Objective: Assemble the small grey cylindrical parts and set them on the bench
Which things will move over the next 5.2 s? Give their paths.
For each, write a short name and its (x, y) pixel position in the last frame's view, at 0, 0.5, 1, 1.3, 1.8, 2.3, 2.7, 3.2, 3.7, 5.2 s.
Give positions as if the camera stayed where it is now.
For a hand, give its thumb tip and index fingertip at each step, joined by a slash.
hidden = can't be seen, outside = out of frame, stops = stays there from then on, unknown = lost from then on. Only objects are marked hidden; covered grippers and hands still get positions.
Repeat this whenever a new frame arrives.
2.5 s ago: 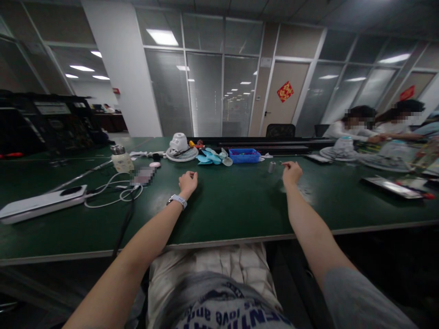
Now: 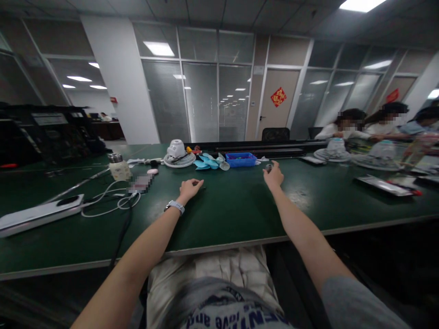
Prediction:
small grey cylindrical container: (269, 168) (273, 172) (277, 175) (277, 175) (277, 175) (277, 175) (277, 175) (275, 171) (204, 185) hidden
tiny dark screw: hidden (204, 189) (202, 189) (200, 189) (248, 165) (274, 166) hidden hidden hidden hidden
left hand: (203, 181)/(199, 185) (197, 183)/(197, 186) (193, 185)/(198, 185) (193, 185)/(198, 186) (194, 185)/(199, 187) (195, 185)/(199, 187) (195, 186)/(200, 187) (196, 186)/(200, 188) (200, 179)/(202, 178) (205, 185)/(203, 185)
right hand: (264, 170)/(271, 162) (268, 170)/(278, 161) (204, 195)/(199, 190) (205, 194)/(199, 191) (255, 169)/(248, 166) (280, 170)/(274, 166) (279, 170)/(277, 166) (270, 173)/(278, 168) (200, 190)/(201, 177) (283, 176)/(295, 170)

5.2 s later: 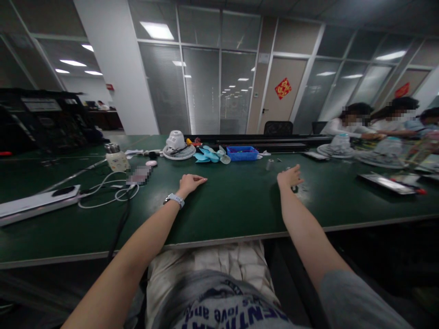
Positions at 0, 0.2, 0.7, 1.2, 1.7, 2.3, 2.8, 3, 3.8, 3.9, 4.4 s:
small grey cylindrical container: hidden (288, 173) (288, 173) (288, 173) (288, 172) (288, 170) (218, 169) (211, 178) (248, 159) (265, 160) hidden
tiny dark screw: hidden (201, 182) (201, 183) (264, 155) hidden hidden hidden hidden hidden hidden hidden
left hand: (205, 178)/(202, 179) (199, 171)/(197, 173) (196, 173)/(196, 174) (196, 174)/(196, 174) (197, 173)/(197, 174) (197, 174)/(197, 175) (206, 171)/(204, 171) (211, 173)/(209, 172) (205, 179)/(203, 179) (205, 179)/(203, 179) (203, 175)/(200, 174)
right hand: (284, 171)/(297, 165) (264, 161)/(272, 151) (204, 187)/(198, 183) (269, 159)/(264, 155) (293, 166)/(287, 163) (284, 173)/(295, 167) (212, 173)/(217, 159) (205, 183)/(207, 167) (244, 163)/(250, 154) (262, 163)/(267, 155) (273, 165)/(280, 156)

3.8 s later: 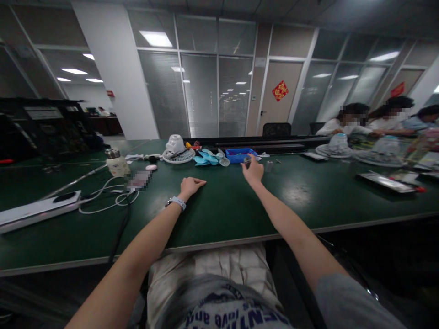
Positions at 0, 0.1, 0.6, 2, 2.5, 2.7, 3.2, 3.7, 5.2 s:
small grey cylindrical container: (247, 161) (263, 161) hidden hidden hidden hidden hidden (282, 172) (215, 179)
left hand: (205, 182)/(202, 182) (205, 182)/(202, 182) (202, 178)/(200, 177) (199, 178)/(200, 177) (199, 178)/(200, 178) (199, 178)/(199, 178) (199, 178)/(199, 178) (199, 178)/(199, 178) (210, 173)/(210, 173)
right hand: (243, 165)/(248, 156) (260, 165)/(266, 157) (271, 166)/(278, 158) (281, 166)/(276, 161) (284, 166)/(279, 162) (284, 167)/(279, 162) (282, 167)/(280, 163) (278, 174)/(285, 171) (208, 183)/(212, 179)

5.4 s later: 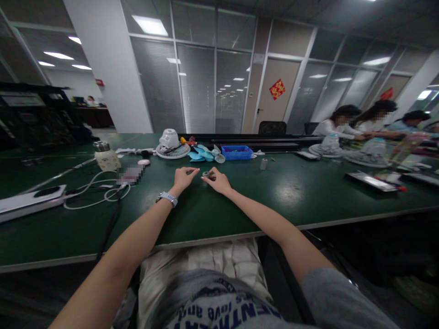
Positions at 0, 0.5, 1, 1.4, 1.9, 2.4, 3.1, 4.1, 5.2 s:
small grey cylindrical container: (208, 175) (241, 161) (273, 169) (273, 169) (273, 169) (273, 169) (273, 169) hidden (229, 166)
tiny dark screw: hidden hidden hidden (199, 181) (206, 179) (273, 161) (272, 160) hidden hidden
left hand: (199, 170)/(198, 170) (200, 180)/(199, 180) (193, 173)/(196, 173) (186, 174)/(193, 176) stops
right hand: (203, 178)/(208, 176) (236, 162)/(242, 160) (271, 169)/(281, 167) (211, 176)/(207, 170) (212, 179)/(205, 178) (277, 165)/(272, 160) (275, 164)/(271, 161) (276, 164)/(272, 162) (223, 169)/(229, 160)

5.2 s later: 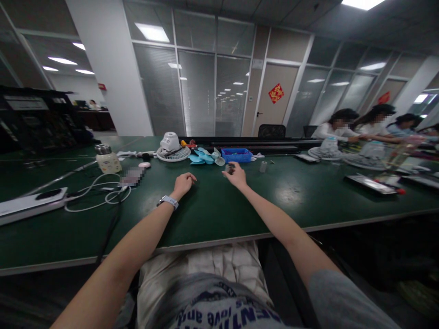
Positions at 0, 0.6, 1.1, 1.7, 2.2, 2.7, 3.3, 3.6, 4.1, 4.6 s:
small grey cylindrical container: (229, 169) (206, 181) (205, 180) (232, 167) (270, 170) (269, 173) (269, 173) (269, 173) hidden hidden
tiny dark screw: hidden hidden hidden hidden hidden (199, 184) (201, 184) (231, 163) hidden hidden
left hand: (189, 178)/(195, 180) (205, 175)/(205, 173) (203, 172)/(203, 172) (202, 182)/(200, 182) (194, 175)/(195, 174) stops
right hand: (223, 172)/(229, 163) (201, 187)/(203, 170) (201, 187)/(203, 171) (226, 170)/(234, 161) (267, 174)/(275, 168) (222, 171)/(223, 163) (203, 185)/(200, 184) (235, 166)/(231, 164) (273, 166)/(270, 164) (273, 165)/(270, 163)

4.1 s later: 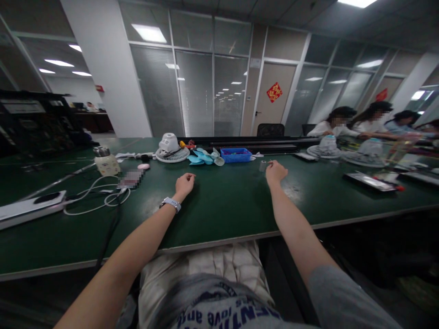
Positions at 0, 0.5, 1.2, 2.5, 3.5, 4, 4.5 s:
small grey cylindrical container: hidden hidden (269, 169) (219, 174) (211, 181) (218, 175) (268, 168)
left hand: (193, 176)/(195, 176) (193, 176)/(195, 176) (194, 177)/(195, 177) (203, 174)/(202, 173) (209, 175)/(209, 174) unknown
right hand: (273, 165)/(270, 164) (272, 165)/(270, 163) (271, 166)/(269, 164) (213, 177)/(218, 172) (205, 185)/(207, 178) (211, 179)/(215, 172) (264, 170)/(270, 167)

